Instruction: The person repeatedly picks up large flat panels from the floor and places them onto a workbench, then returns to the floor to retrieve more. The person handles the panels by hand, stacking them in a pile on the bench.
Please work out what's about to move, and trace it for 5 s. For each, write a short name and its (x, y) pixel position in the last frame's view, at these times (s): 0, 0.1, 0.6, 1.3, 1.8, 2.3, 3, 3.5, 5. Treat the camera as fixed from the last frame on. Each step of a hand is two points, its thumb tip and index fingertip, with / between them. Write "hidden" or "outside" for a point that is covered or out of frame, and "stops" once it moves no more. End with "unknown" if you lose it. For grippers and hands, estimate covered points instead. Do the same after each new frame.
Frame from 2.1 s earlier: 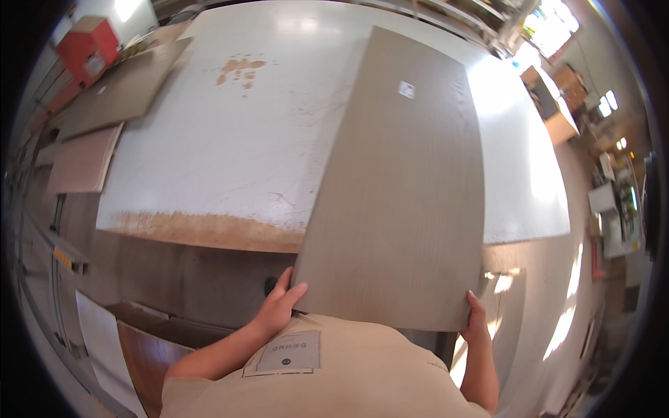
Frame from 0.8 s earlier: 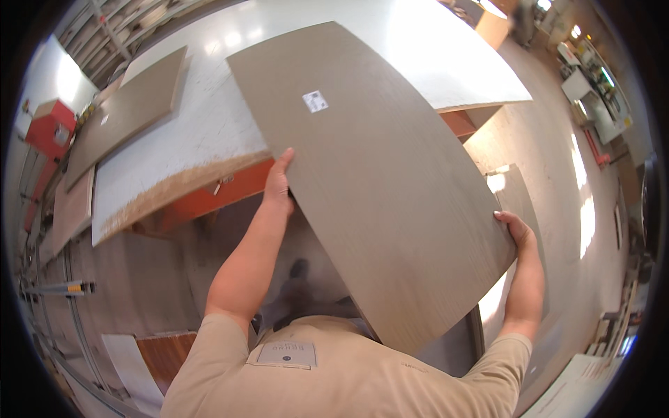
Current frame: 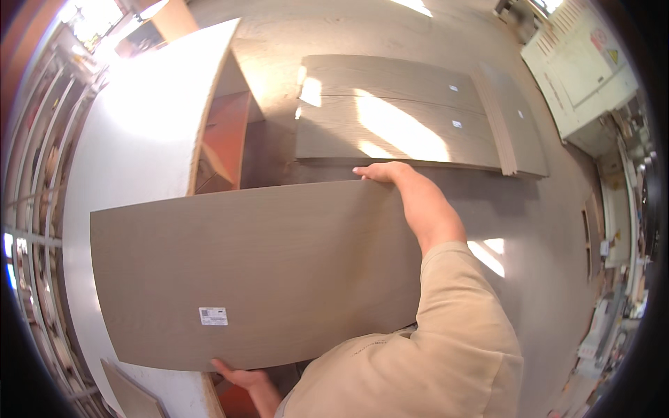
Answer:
grey-brown wood-grain panel: (261, 270) (295, 259) (497, 160) (521, 121) (504, 105) (484, 89) (484, 91) (484, 91) hidden
left hand: (215, 362)/(220, 340) (212, 357)/(217, 336) (322, 236)/(326, 227) (449, 141)/(450, 151) (441, 122)/(443, 130) (429, 104)/(419, 110) (418, 134)/(413, 142) (421, 126)/(417, 134) (315, 264)/(314, 268)
right hand: (356, 171)/(367, 181) (374, 175)/(379, 180) (510, 183)/(503, 192) (549, 256)/(544, 266) (535, 219)/(529, 228) (518, 191)/(512, 196) (484, 205)/(479, 207) (508, 189)/(504, 192) (443, 175)/(447, 179)

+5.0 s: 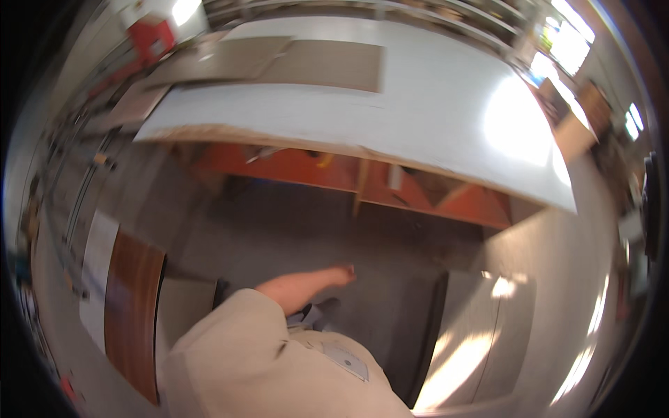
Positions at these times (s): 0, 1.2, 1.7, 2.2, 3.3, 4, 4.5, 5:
grey-brown wood-grain panel: (319, 65) (319, 65) (319, 65) (319, 65) (326, 104) (325, 88) hidden hidden
grey-brown wood-grain panel: (214, 61) (217, 56) (257, 64) (276, 83) (323, 73) (338, 49) stops
grey-brown wood-grain panel: hidden (138, 63) (138, 63) (138, 63) (138, 63) (208, 60) (181, 58) (196, 40)
left hand: (354, 280)/(349, 279) (202, 136)/(189, 135) (200, 139)/(188, 135) (221, 121)/(209, 112) (293, 67)/(293, 68) (225, 86)/(227, 90) (208, 106)/(218, 101) (216, 91)/(228, 89)
right hand: (400, 409)/(395, 412) (248, 90)/(246, 78) (333, 100)/(324, 80) (332, 55)/(332, 46) (418, 105)/(427, 113) (335, 68)/(338, 53) (285, 49)/(294, 56) (340, 64)/(352, 74)

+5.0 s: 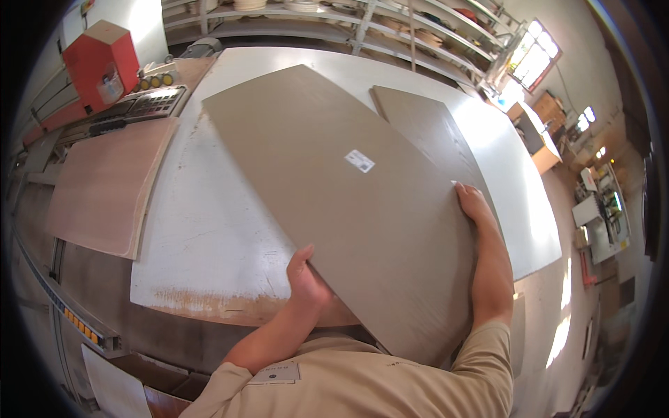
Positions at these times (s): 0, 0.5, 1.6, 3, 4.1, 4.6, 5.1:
grey-brown wood-grain panel: (355, 199) (467, 213) (446, 199) (429, 136) (429, 136) (429, 136) hidden
grey-brown wood-grain panel: hidden hidden (142, 112) (119, 139) (201, 177) (292, 190) (430, 216)
left hand: (310, 246)/(324, 231) (429, 241)/(430, 232) (432, 252)/(414, 229) (163, 165)/(172, 166) (267, 261)/(286, 243) (231, 234)/(238, 218) (396, 222)/(390, 207)
right hand: (459, 182)/(458, 188) (521, 255)/(520, 259) (505, 233)/(503, 237) (338, 233)/(329, 204) (335, 107)/(347, 121) (435, 158)/(440, 170) (526, 269)/(523, 281)

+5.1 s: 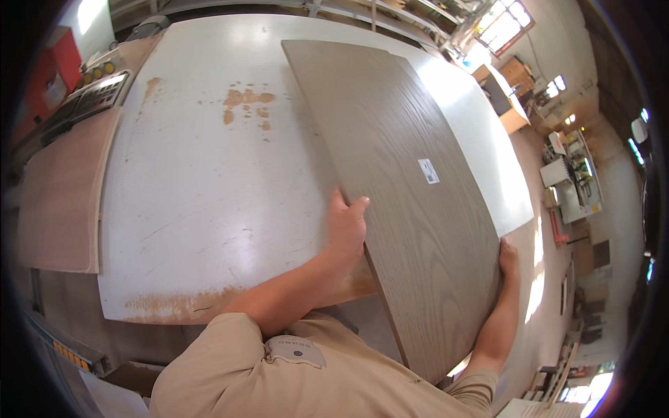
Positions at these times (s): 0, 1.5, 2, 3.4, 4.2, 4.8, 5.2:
grey-brown wood-grain panel: (402, 188) (430, 203) (424, 240) (453, 350) (460, 363) (448, 401) (459, 395)
left hand: (366, 199)/(358, 182) (404, 210)/(384, 188) (369, 248)/(357, 219) (372, 338)/(366, 324) (455, 334)/(443, 326) (468, 358)/(460, 359) (478, 364)/(470, 366)
right hand: (503, 236)/(500, 248) (486, 191)/(485, 201) (483, 223)/(482, 228) (478, 328)/(467, 324) (475, 384)/(464, 384) outside outside

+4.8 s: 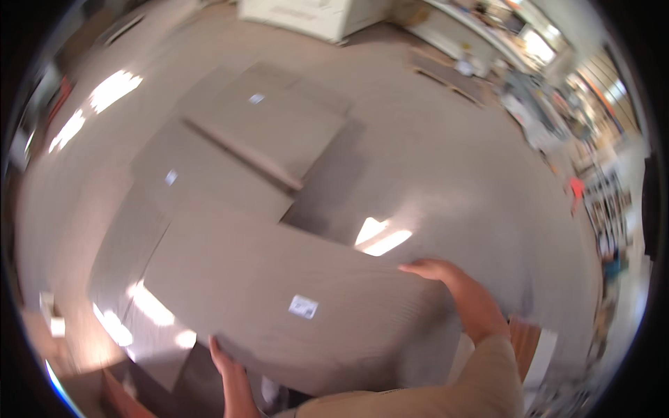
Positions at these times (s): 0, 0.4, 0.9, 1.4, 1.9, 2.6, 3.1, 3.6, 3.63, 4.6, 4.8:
grey-brown wood-grain panel: (293, 303) (270, 252) (237, 216) (205, 203) (204, 198) (198, 205) (218, 171) (218, 171) (218, 171) hidden hidden
left hand: (209, 335)/(217, 327) (194, 259)/(207, 261) (167, 221)/(178, 223) (179, 230)/(180, 247) (167, 233)/(176, 243) (160, 232)/(173, 238) (221, 255)/(228, 257) (301, 408)/(305, 405) (307, 414)/(311, 410) outside outside
right hand: (399, 268)/(406, 270) (387, 243)/(397, 250) (313, 178)/(326, 191) (300, 217)/(311, 206) (292, 226)/(298, 238) (283, 226)/(285, 237) (285, 229)/(290, 239) (327, 257)/(332, 256) (314, 256)/(318, 256) outside unknown

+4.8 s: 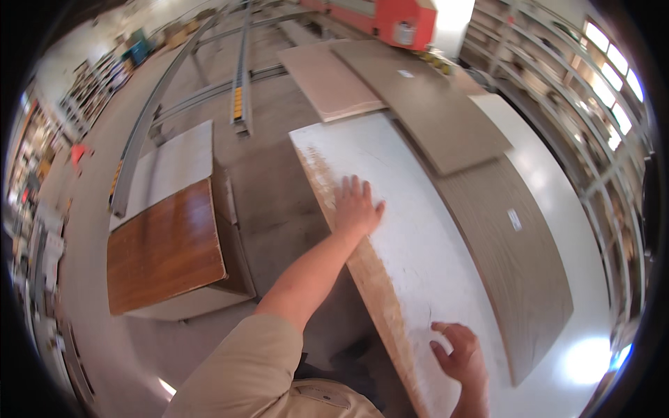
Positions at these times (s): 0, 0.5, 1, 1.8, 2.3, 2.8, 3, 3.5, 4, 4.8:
grey-brown wood-grain panel: (502, 240) (502, 240) (502, 240) (502, 240) (502, 240) (443, 269) (430, 283) (456, 334) (509, 312) hidden
grey-brown wood-grain panel: (423, 99) (431, 106) (484, 162) (501, 215) (480, 211) (488, 234) (486, 252) (520, 299) (546, 304) (546, 304)
grey-brown wood-grain panel: hidden hidden hidden hidden (367, 18) (367, 18) (367, 18) (367, 18) (367, 18) (382, 42)
left hand: (380, 201)/(365, 181) (379, 204)/(364, 186) (374, 202)/(362, 182) (374, 199)/(362, 180) (369, 202)/(356, 182) (440, 217)/(418, 196) (449, 238)/(427, 215) (496, 291)/(499, 263) (501, 235)/(504, 236) (396, 102)/(403, 109)
right hand: (436, 339)/(438, 324) (419, 146)/(432, 126) (477, 242)/(491, 212) (526, 303)/(536, 281) (554, 233)/(554, 236) (541, 257)/(541, 260) (537, 288)/(539, 290) (519, 394)/(521, 398) (519, 412)/(516, 414) (495, 325)/(520, 323)

